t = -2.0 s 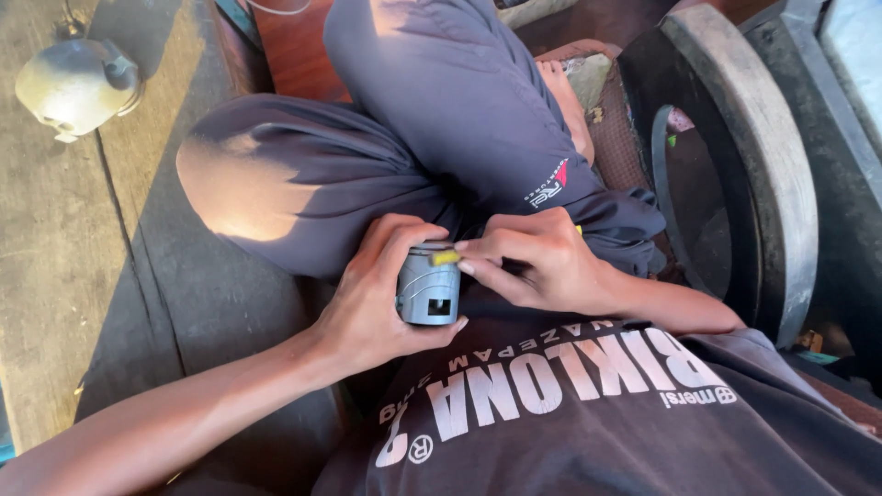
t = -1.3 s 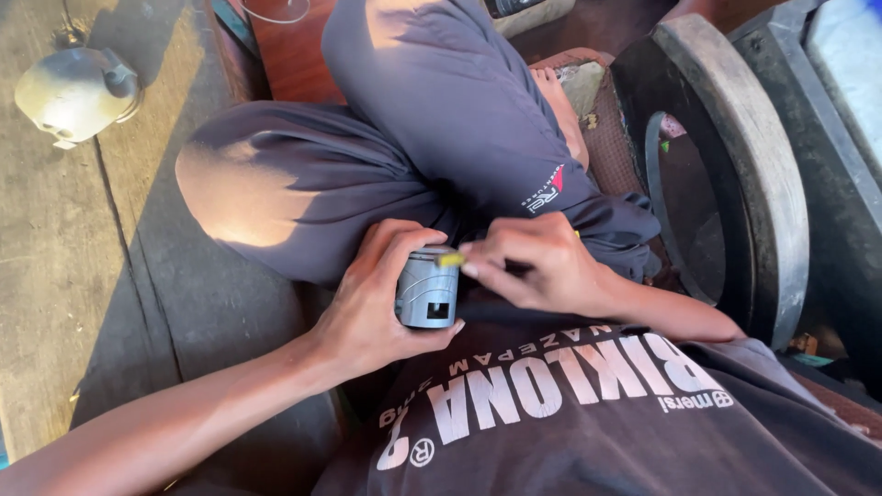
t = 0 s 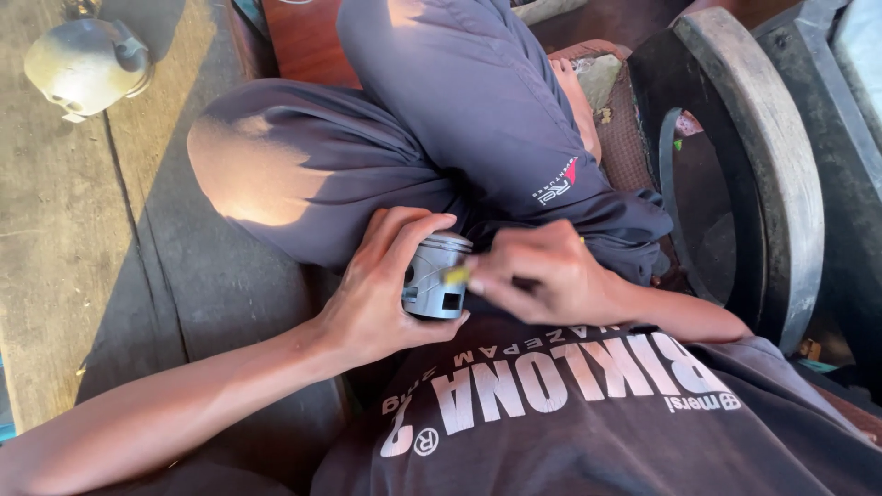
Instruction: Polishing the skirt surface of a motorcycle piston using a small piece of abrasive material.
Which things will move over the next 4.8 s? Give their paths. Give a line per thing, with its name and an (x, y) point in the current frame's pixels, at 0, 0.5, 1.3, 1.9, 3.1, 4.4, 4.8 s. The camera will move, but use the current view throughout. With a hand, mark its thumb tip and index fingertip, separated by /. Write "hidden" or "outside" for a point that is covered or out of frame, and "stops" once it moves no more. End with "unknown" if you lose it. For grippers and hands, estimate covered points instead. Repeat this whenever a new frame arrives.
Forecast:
yellow toothbrush: (458, 276) (470, 244) (462, 294) (479, 256) (482, 263) (464, 279) (462, 290)
left hand: (456, 313)/(451, 217) (458, 314)/(451, 221) (460, 311)/(450, 221) (478, 312)/(456, 220) (483, 327)/(457, 225) (463, 321)/(445, 222) (462, 321)/(443, 222)
right hand: (471, 277)/(487, 285) (482, 248)/(504, 264) (477, 294)/(483, 298) (491, 258)/(496, 263) (493, 270)/(512, 277) (472, 283)/(494, 287) (474, 291)/(492, 297)

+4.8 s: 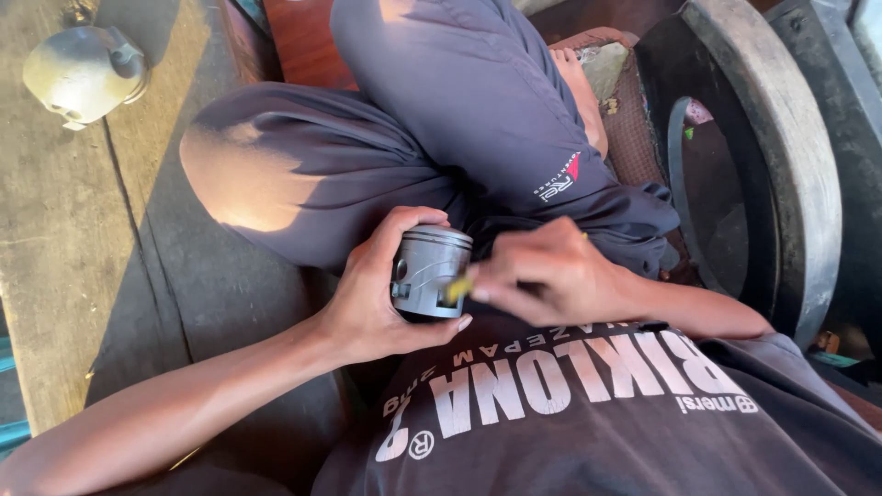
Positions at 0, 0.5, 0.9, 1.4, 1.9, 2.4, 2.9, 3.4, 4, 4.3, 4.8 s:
yellow toothbrush: (460, 288) (456, 291) (532, 217) (396, 20) (487, 216) (454, 291) (454, 274) (451, 299) (641, 217) (505, 229) (463, 286)
left hand: (462, 319)/(441, 219) (459, 320)/(441, 219) (461, 324)/(445, 222) (459, 333)/(451, 232) (463, 301)/(440, 208) (453, 316)/(454, 219) (452, 317)/(452, 225) (450, 319)/(451, 227) (466, 316)/(460, 225) (464, 316)/(454, 226) (454, 318)/(450, 225)
right hand: (471, 290)/(491, 295) (467, 292)/(485, 293) (507, 222)/(508, 211) (365, 28)/outside (464, 242)/(456, 217) (480, 294)/(482, 292) (480, 282)/(472, 270) (476, 304)/(474, 298) (691, 251)/(656, 222) (489, 241)/(494, 229) (489, 294)/(480, 279)

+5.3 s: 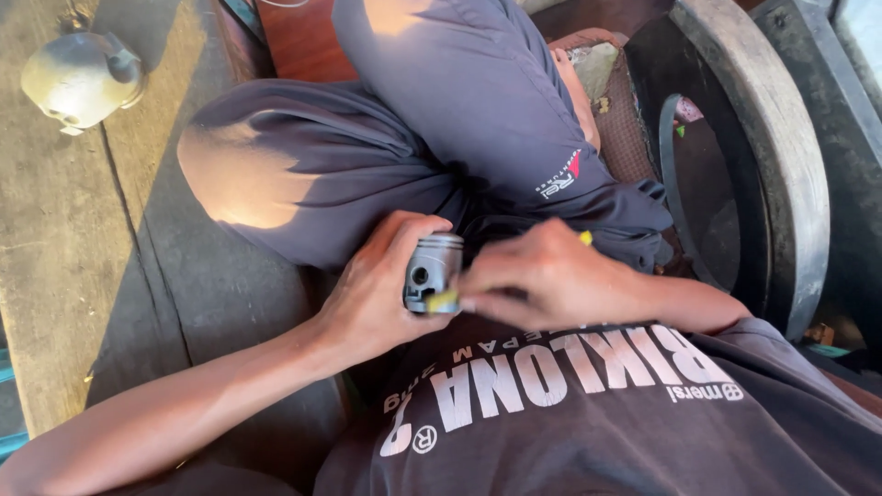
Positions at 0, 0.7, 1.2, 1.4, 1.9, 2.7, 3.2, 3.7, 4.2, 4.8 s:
yellow toothbrush: (445, 299) (445, 298) (457, 251) (452, 268) (478, 246) (442, 295) (447, 305) (447, 307) (450, 278) (451, 261)
right hand: (476, 301)/(465, 295) (473, 299)/(470, 294) (481, 261)/(472, 246) (474, 275)/(468, 265) (473, 249)/(470, 254) (462, 295)/(472, 304) (465, 299)/(471, 303) (464, 304)/(476, 308) (470, 279)/(481, 286) (466, 268)/(501, 275)

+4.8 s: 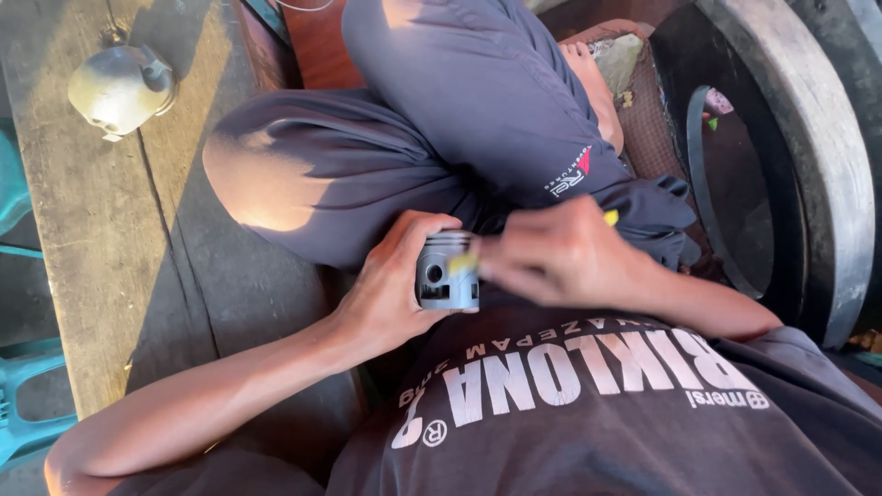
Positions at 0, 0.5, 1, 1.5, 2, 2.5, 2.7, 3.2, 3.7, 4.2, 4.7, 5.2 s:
yellow toothbrush: (466, 260) (460, 297) (463, 292) (465, 291) (462, 297) (465, 288) (468, 290) (464, 306) (462, 272) (469, 254) (464, 261) (464, 260)
right hand: (480, 268)/(516, 274) (480, 294)/(479, 296) (480, 289)/(481, 289) (482, 291)/(483, 289) (484, 294)/(494, 296) (484, 286)/(498, 292) (487, 282)/(485, 287) (485, 304)/(492, 306) (480, 277)/(500, 283) (487, 260)/(492, 261) (485, 264)/(491, 265) (482, 261)/(480, 261)

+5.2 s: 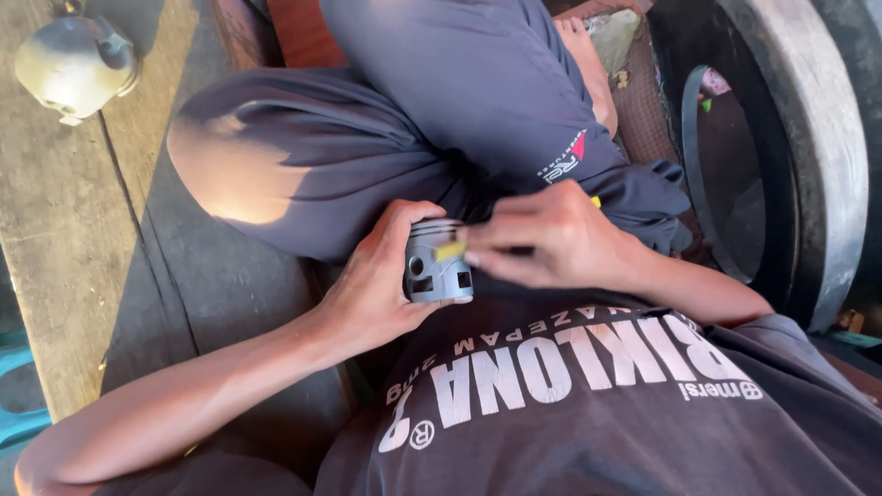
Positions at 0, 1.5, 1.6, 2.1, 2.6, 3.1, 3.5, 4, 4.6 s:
yellow toothbrush: (452, 249) (454, 217) (449, 262) (446, 287) (446, 254) outside (490, 222) (443, 220) (445, 273)
right hand: (471, 251)/(469, 250) (472, 221)/(464, 220) (467, 261)/(461, 261) (464, 286)/(462, 284) (466, 258)/(471, 261) (502, 8)/outside (468, 232)/(464, 223) (464, 228)/(470, 230) (462, 276)/(479, 279)

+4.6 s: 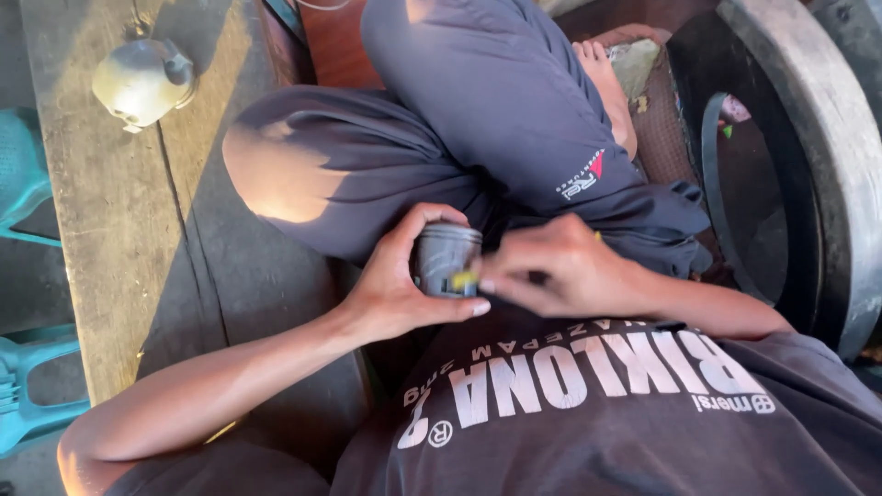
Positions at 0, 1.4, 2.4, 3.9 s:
grey metal piston: (448, 260) (443, 257) (454, 273) (468, 270)
yellow toothbrush: (466, 278) (478, 282) (476, 256) (538, 236)
left hand: (483, 311)/(466, 224) (482, 303)/(452, 212) (478, 323)/(459, 230) (484, 322)/(481, 237)
right hand: (482, 281)/(498, 285) (490, 285)/(495, 288) (494, 260)/(504, 267) (517, 242)/(508, 245)

